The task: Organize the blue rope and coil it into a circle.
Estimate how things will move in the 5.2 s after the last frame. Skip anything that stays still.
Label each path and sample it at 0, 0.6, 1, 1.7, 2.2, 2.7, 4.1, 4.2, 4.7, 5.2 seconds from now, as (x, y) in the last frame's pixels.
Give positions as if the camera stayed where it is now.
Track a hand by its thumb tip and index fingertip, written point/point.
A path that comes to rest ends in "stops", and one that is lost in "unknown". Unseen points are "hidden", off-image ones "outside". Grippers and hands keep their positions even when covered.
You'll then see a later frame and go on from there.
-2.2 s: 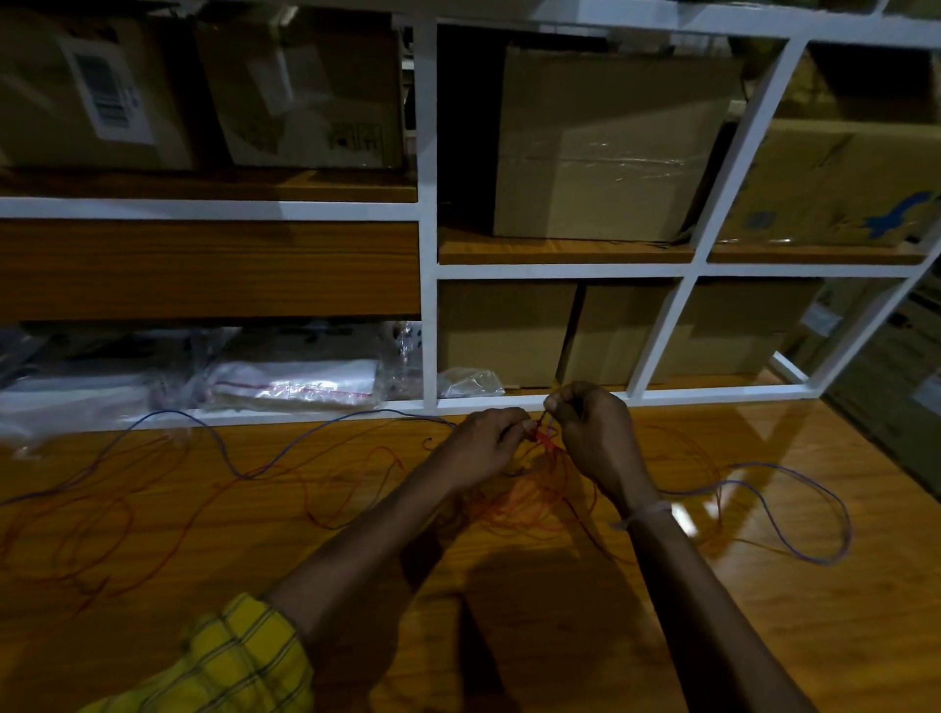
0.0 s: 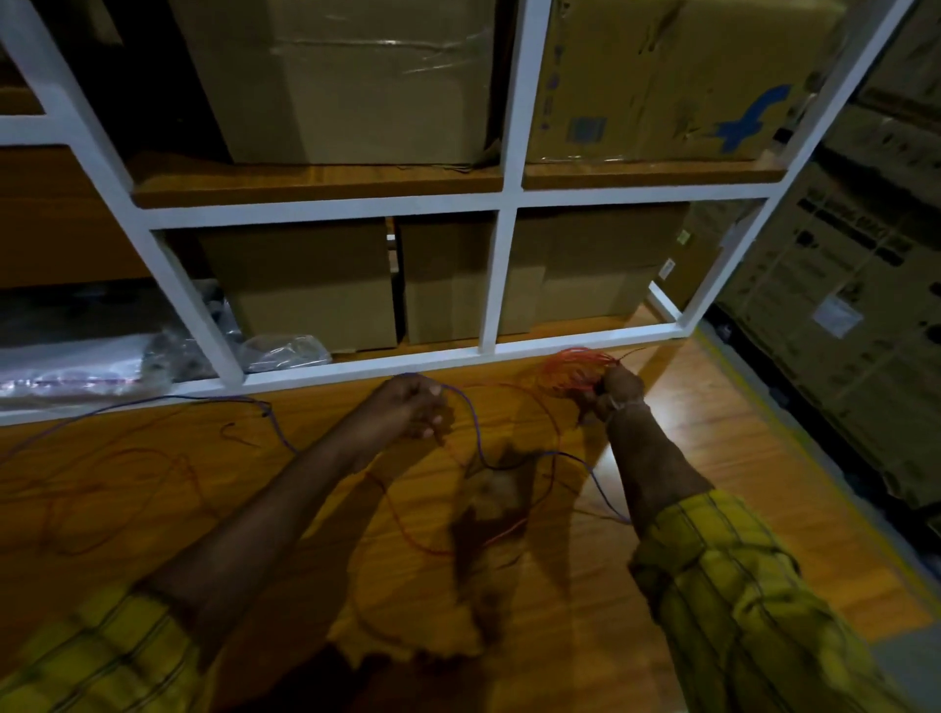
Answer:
blue rope: (463, 400) (487, 467) (517, 463) (481, 463) (379, 452) (308, 438) (271, 492) (305, 499) (239, 422) (268, 438)
left hand: (439, 387)/(445, 397) (482, 412)/(486, 417) (504, 445)/(511, 449) (461, 348)/(477, 353) (339, 290)/(355, 304) (24, 97)/(26, 90) outside outside (96, 214)/(117, 235) (166, 306)/(187, 338)

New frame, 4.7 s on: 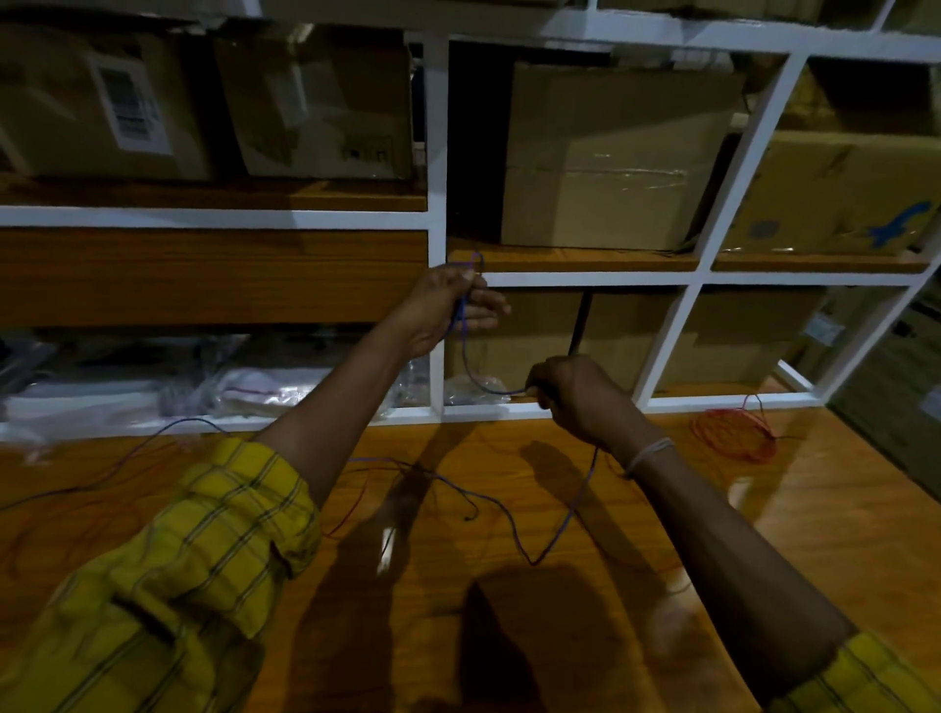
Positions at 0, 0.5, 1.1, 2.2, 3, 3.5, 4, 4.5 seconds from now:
blue rope: (537, 426) (584, 434) (462, 320) (386, 375) (394, 333) (282, 238) (332, 320) (373, 343)
left hand: (472, 275)/(486, 289) (513, 337)/(517, 360) (382, 250)/(382, 258) (353, 256)/(363, 273) (372, 302)/(367, 330) (194, 199)/(202, 207) (351, 267)/(366, 283) (378, 317)/(377, 344)
right hand: (548, 389)/(536, 393) (542, 344)/(552, 357) (559, 309)/(550, 315) (444, 376)/(432, 379) (459, 309)/(462, 322) (488, 341)/(481, 357) (399, 355)/(402, 371) (418, 324)/(432, 341)

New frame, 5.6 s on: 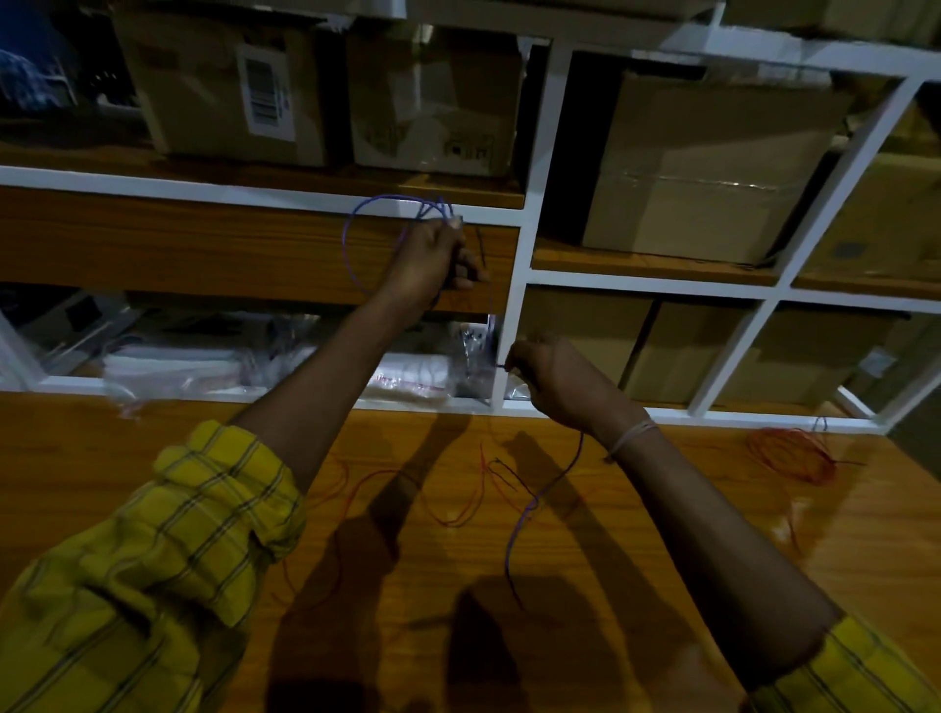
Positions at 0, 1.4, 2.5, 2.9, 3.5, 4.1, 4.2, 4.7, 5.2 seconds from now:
blue rope: (426, 265) (473, 299) (551, 350) (549, 380) (563, 362) (565, 376) (562, 379) (546, 366) (511, 391)
left hand: (455, 223)/(467, 243) (448, 250)/(449, 264) (561, 298)/(556, 326) (553, 315)/(560, 335) (554, 306)/(550, 324) (545, 338)/(547, 356) (543, 338)/(540, 356) (513, 329)/(520, 342) (485, 353)/(489, 367)
right hand: (522, 371)/(509, 368) (647, 327)/(639, 335) (592, 319)/(590, 335) (583, 343)/(609, 328) (594, 355)/(588, 366) (597, 333)/(589, 353) (596, 337)/(587, 355) (591, 343)/(581, 354) (559, 385)/(534, 394)

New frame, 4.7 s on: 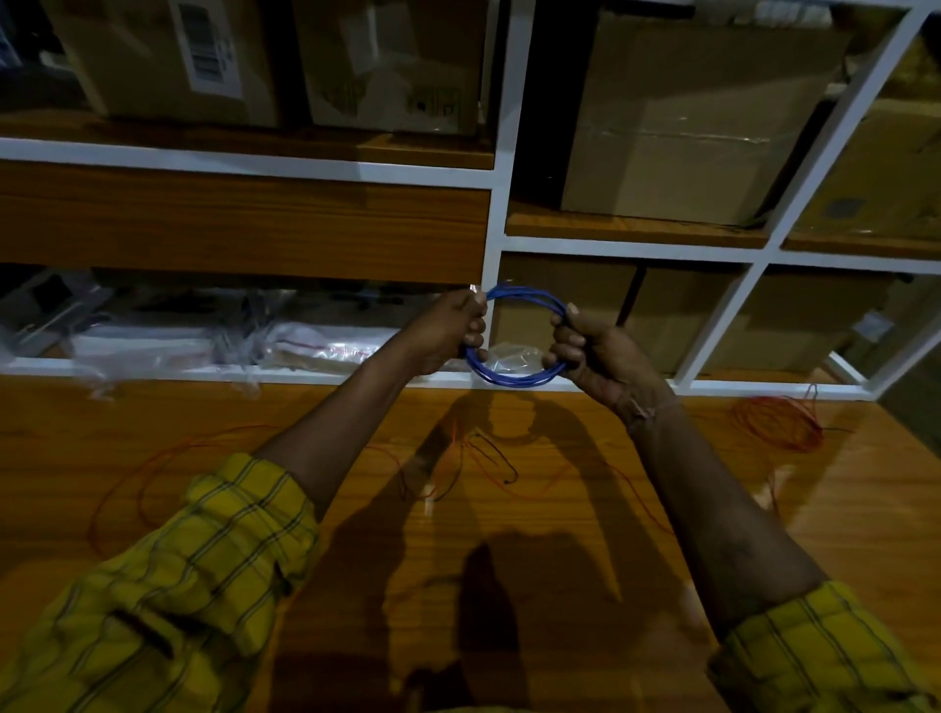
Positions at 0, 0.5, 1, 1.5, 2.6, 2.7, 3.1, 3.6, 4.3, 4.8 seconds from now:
blue rope: (518, 337) (484, 363) (442, 358) (439, 351) (523, 363) (529, 363) (538, 366) (555, 362) (633, 377) (679, 379)
short black twist tie: hidden (481, 448) (483, 442) (484, 435) hidden hidden (534, 306) (552, 304) (643, 315) hidden
left hand: (483, 298)/(489, 312) (455, 324)/(460, 339) (404, 334)/(404, 343) (399, 334)/(401, 339) (500, 320)/(508, 333) (509, 320)/(518, 333) (527, 314)/(539, 324) (540, 305)/(555, 308) (628, 314)/(639, 329) (677, 316)/(684, 339)
right hand: (564, 311)/(553, 323) (534, 356)/(509, 366) (501, 460)/(498, 466) (503, 447)/(500, 446) (561, 360)/(548, 351) (558, 352)/(549, 343) (567, 342)/(557, 328) (581, 305)/(585, 293) (663, 333)/(679, 322) (707, 337)/(732, 328)

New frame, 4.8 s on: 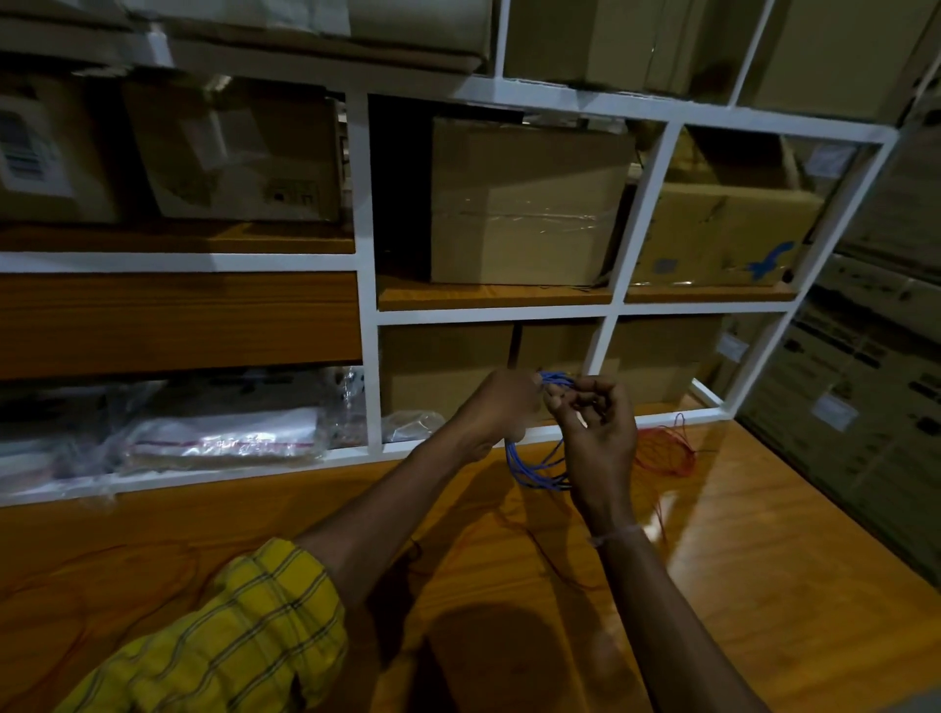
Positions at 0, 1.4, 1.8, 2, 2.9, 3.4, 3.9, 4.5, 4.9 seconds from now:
blue rope: (541, 437) (608, 456) (615, 440) (608, 440) (622, 455) (622, 456) (616, 457) (612, 460) (606, 461)
short black twist tie: hidden (611, 389) (605, 378) (603, 378) (636, 381) (637, 381) (633, 386) (629, 390) (625, 394)
left hand: (533, 377)/(545, 396) (600, 384)/(609, 401) (594, 378)/(608, 399) (593, 378)/(605, 399) (616, 383)/(621, 399) (621, 380)/(626, 399) (625, 381)/(626, 398) (620, 384)/(619, 402) (615, 388)/(615, 401)
right hand: (555, 397)/(573, 386) (626, 390)/(636, 387) (663, 382)/(658, 381) (627, 411)/(634, 399) (647, 387)/(648, 384) (650, 390)/(649, 382) (648, 396)/(648, 389) (643, 402)/(645, 396) (636, 401)/(636, 394)

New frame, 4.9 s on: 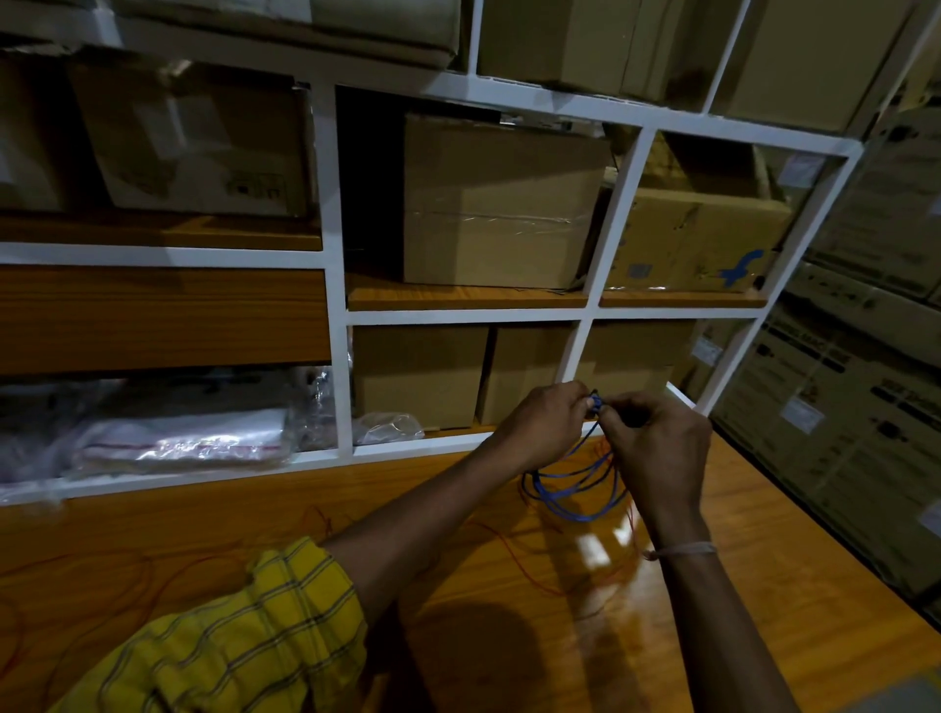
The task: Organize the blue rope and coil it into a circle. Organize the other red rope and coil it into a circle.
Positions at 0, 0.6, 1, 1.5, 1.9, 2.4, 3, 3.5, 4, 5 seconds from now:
blue rope: (575, 468) (568, 463) (565, 463) (557, 470) (552, 459) (534, 463) (502, 430) (474, 461) (474, 453) (479, 450)
long thin red rope: (475, 525) (475, 525) (475, 525) (475, 525) (475, 525) (475, 525) (475, 525) (475, 525) (475, 525) (445, 546)
short black twist tie: (595, 400) (591, 398) (590, 396) (576, 405) (559, 396) (546, 401) hidden hidden hidden hidden
left hand: (586, 394)/(585, 407) (582, 405)/(586, 406) (576, 409)/(581, 412) (555, 404)/(560, 420) (548, 389)/(552, 401) (530, 392)/(537, 412) (465, 394)/(479, 402) (431, 442)/(435, 440) (436, 459)/(440, 472) (511, 521)/(510, 531)
right hand: (605, 408)/(606, 401) (596, 401)/(598, 398) (597, 384)/(593, 386) (589, 391)/(596, 399) (577, 385)/(571, 399) (561, 392)/(559, 406) (522, 430)/(524, 440) (505, 466)/(501, 471) (527, 493)/(525, 499) (621, 538)/(637, 533)

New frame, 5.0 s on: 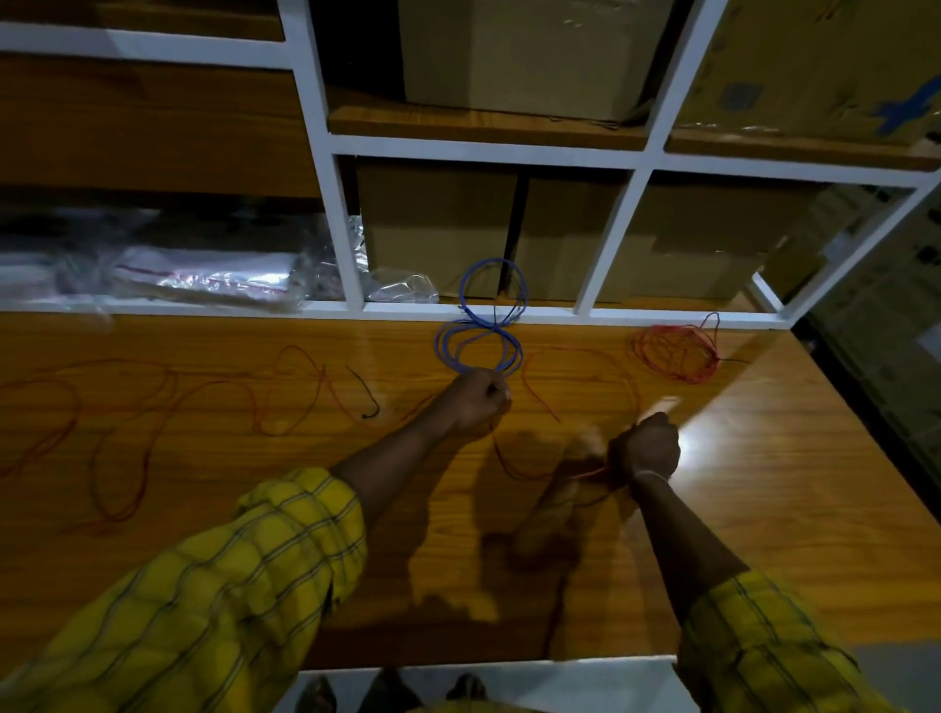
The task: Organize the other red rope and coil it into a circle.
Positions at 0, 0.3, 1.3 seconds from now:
long thin red rope: (331, 397) (352, 407) (323, 415)
left hand: (501, 397)/(500, 406) (548, 392)/(527, 387) (544, 337)/(555, 342)
right hand: (628, 435)/(649, 434) (623, 455)/(648, 460) (614, 417)/(608, 416)

